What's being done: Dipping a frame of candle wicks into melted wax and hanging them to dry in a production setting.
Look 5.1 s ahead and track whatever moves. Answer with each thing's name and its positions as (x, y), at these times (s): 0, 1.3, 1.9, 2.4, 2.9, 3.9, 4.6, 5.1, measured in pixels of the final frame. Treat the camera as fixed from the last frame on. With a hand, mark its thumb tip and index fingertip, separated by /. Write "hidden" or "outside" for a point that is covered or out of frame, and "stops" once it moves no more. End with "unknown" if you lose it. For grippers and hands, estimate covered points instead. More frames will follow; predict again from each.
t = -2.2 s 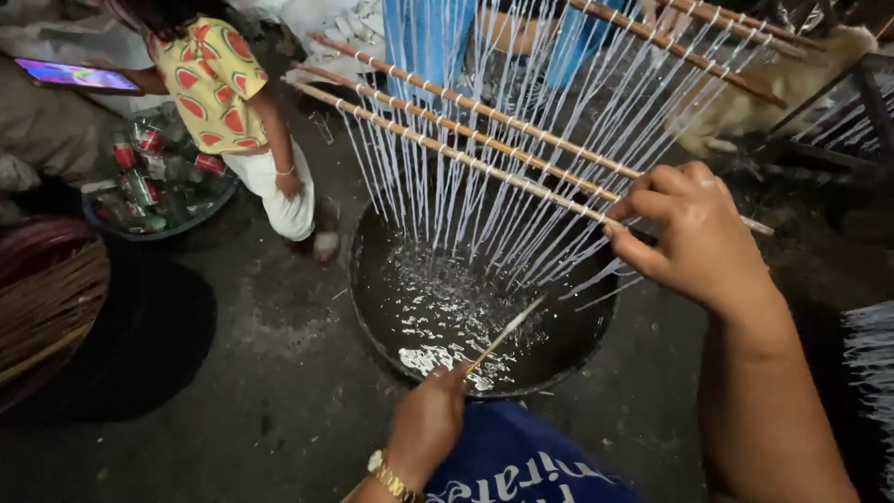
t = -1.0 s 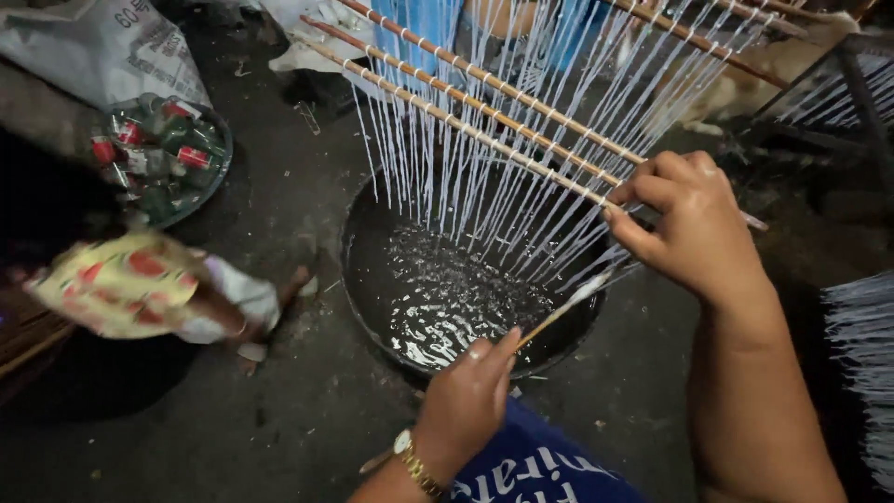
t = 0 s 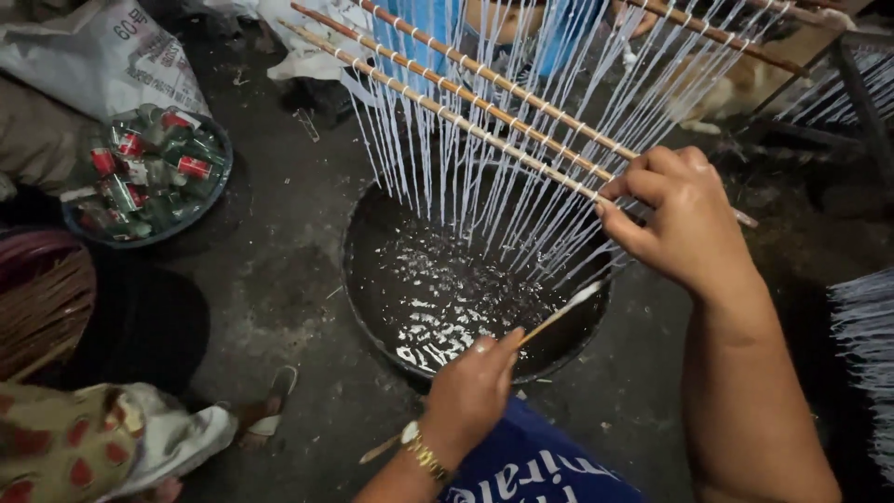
three wooden rods with hanging wicks: (489, 126) (498, 128) (504, 120) (500, 126) (525, 124) (516, 113) (514, 109) (508, 111)
thin wax-tipped wooden stick: (496, 363) (500, 363) (460, 392) (482, 336) (502, 327) (459, 365) (477, 364) (459, 382)
left hand: (506, 361)/(522, 332) (514, 359)/(518, 328) (475, 382)/(479, 379) (487, 342)/(491, 316) (508, 333)/(514, 307) (476, 356)/(479, 358) (492, 356)/(500, 342) (464, 380)/(473, 358)
right hand: (602, 209)/(607, 202) (598, 216)/(603, 208) (608, 210)/(612, 200) (610, 218)/(614, 207) (642, 218)/(646, 207) (632, 211)/(635, 197) (610, 204)/(615, 195) (605, 204)/(610, 196)

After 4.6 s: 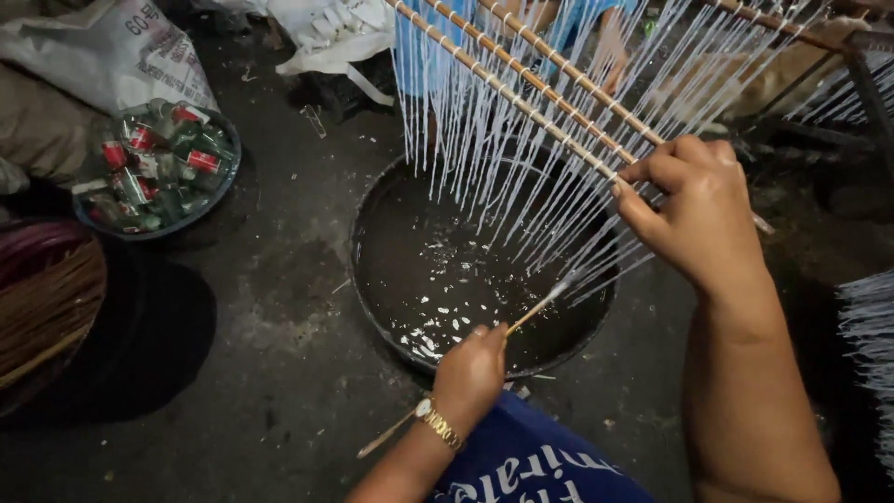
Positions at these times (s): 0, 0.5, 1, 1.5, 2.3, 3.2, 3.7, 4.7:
three wooden rods with hanging wicks: (524, 98) (518, 99) (497, 113) (469, 157) (450, 173) (458, 149) (467, 147) (473, 137)
thin wax-tipped wooden stick: (483, 354) (465, 370) (484, 348) (420, 402) (463, 388) (463, 371) (470, 388) (441, 398)
left hand: (499, 345)/(506, 332) (471, 368)/(479, 347) (493, 344)/(498, 326) (437, 379)/(440, 388) (468, 399)/(467, 368) (473, 364)/(475, 365) (473, 400)/(478, 363) (443, 396)/(452, 390)
right hand: (619, 192)/(624, 183) (614, 192)/(618, 184) (598, 202)/(601, 195) (572, 231)/(576, 225) (555, 242)/(559, 235) (565, 227)/(570, 221) (569, 224)/(575, 217) (574, 219)/(578, 212)

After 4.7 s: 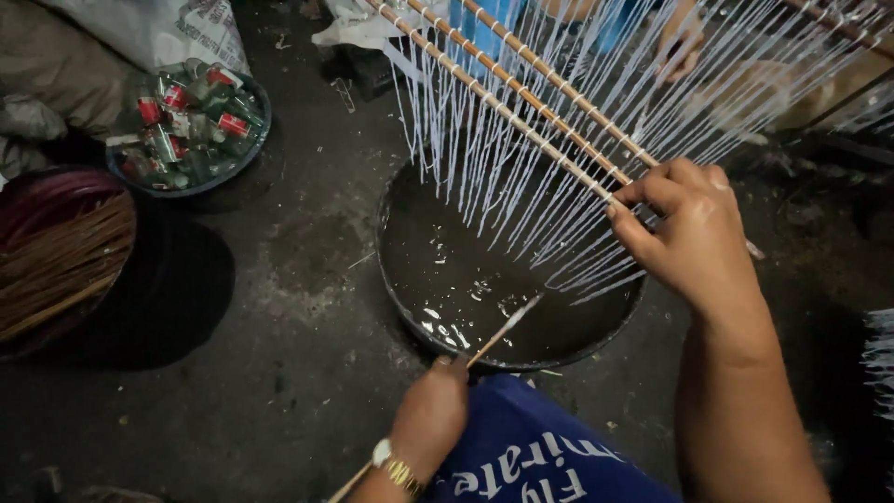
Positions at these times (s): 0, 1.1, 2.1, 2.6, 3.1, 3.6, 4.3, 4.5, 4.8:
three wooden rods with hanging wicks: (520, 117) (529, 115) (524, 130) (530, 127) (534, 129) (537, 124) (536, 137) stops
thin wax-tipped wooden stick: (454, 380) (465, 343) (450, 336) (463, 336) (435, 373) (442, 368) (460, 281) (452, 304) (426, 341)
left hand: (456, 378)/(466, 373) (465, 355)/(469, 326) (455, 345)/(459, 314) (477, 324)/(481, 315) (450, 367)/(450, 375) (454, 354)/(458, 362) (466, 281)/(464, 253) (457, 295)/(461, 281) (433, 336)/(440, 331)
right hand: (616, 211)/(619, 204) (631, 216)/(637, 209) (633, 226)/(640, 219) (643, 235)/(650, 225) (647, 231)/(655, 224) (649, 228)/(657, 217) (663, 253)/(671, 239) stops

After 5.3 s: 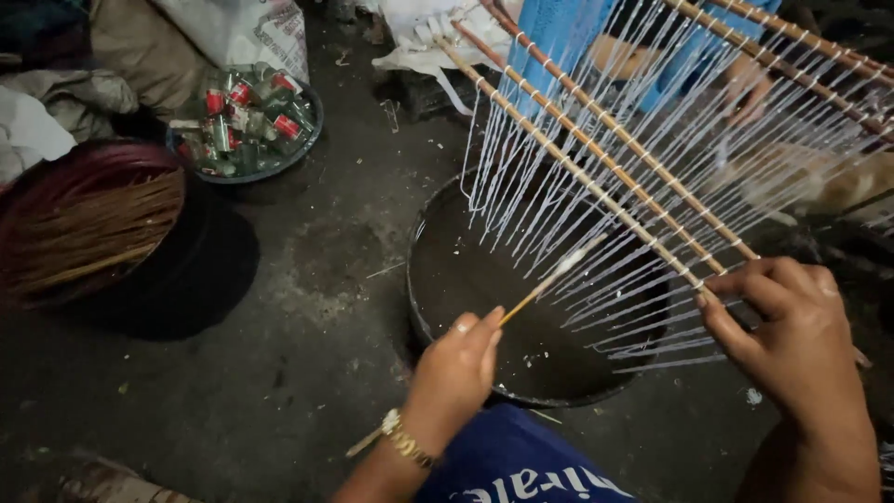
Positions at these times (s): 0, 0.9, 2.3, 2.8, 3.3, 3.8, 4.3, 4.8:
three wooden rods with hanging wicks: (594, 179) (605, 185) (610, 184) (610, 185) (616, 185) (618, 178) (623, 172) (619, 164)
thin wax-tipped wooden stick: (489, 333) (433, 379) (485, 296) (464, 331) (465, 327) (467, 343) (457, 377) (402, 383)
left hand: (495, 339)/(500, 310) (456, 365)/(454, 375) (491, 298)/(492, 269) (470, 322)/(474, 326) (472, 332)/(473, 304) (479, 334)/(479, 337) (470, 370)/(474, 351) (428, 361)/(429, 370)
right hand: (704, 308)/(711, 293) (722, 312)/(730, 298) (728, 311)/(737, 300) (730, 306)/(739, 300) (732, 310)/(739, 300) (742, 308)/(748, 304) (744, 294)/(755, 298) (743, 294)/(750, 279)

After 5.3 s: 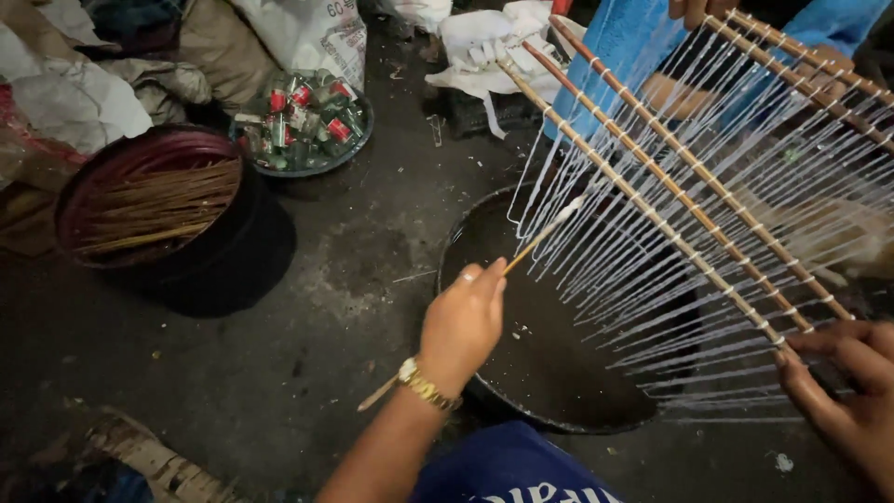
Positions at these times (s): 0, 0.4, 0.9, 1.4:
three wooden rods with hanging wicks: (662, 212) (668, 217) (676, 226) (676, 230)
thin wax-tipped wooden stick: (483, 291) (464, 331) (475, 296) (426, 360)
left hand: (500, 285)/(501, 260) (479, 319)/(478, 325) (480, 297)/(483, 272) (447, 347)/(451, 354)
right hand: (784, 357)/(790, 342) (793, 361)/(798, 345) (798, 369)/(801, 352) (802, 372)/(801, 357)

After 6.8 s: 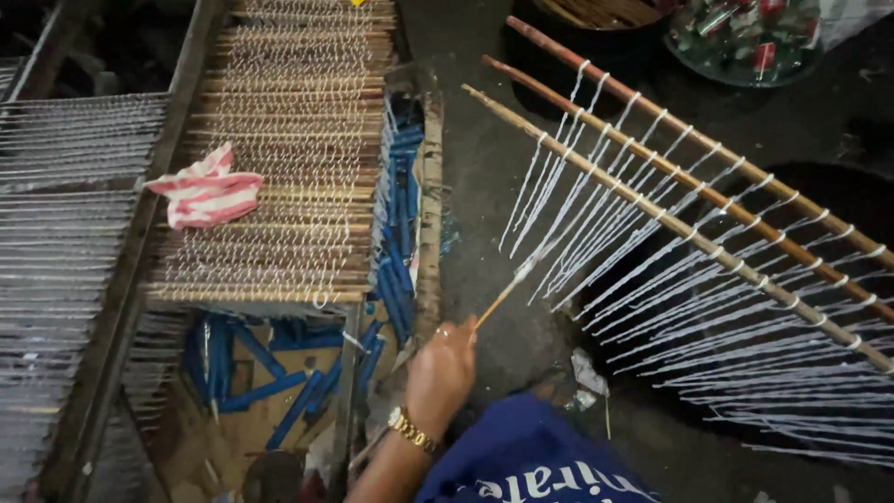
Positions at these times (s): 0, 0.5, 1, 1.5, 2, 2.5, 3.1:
three wooden rods with hanging wicks: hidden (659, 251) (709, 307) (724, 352) (632, 388) (495, 426) (478, 426)
thin wax-tipped wooden stick: (454, 349) (468, 470) outside outside outside outside outside
left hand: (472, 335)/(476, 318) (493, 467)/(500, 446) (556, 486)/(552, 489) outside/(655, 495) outside outside outside

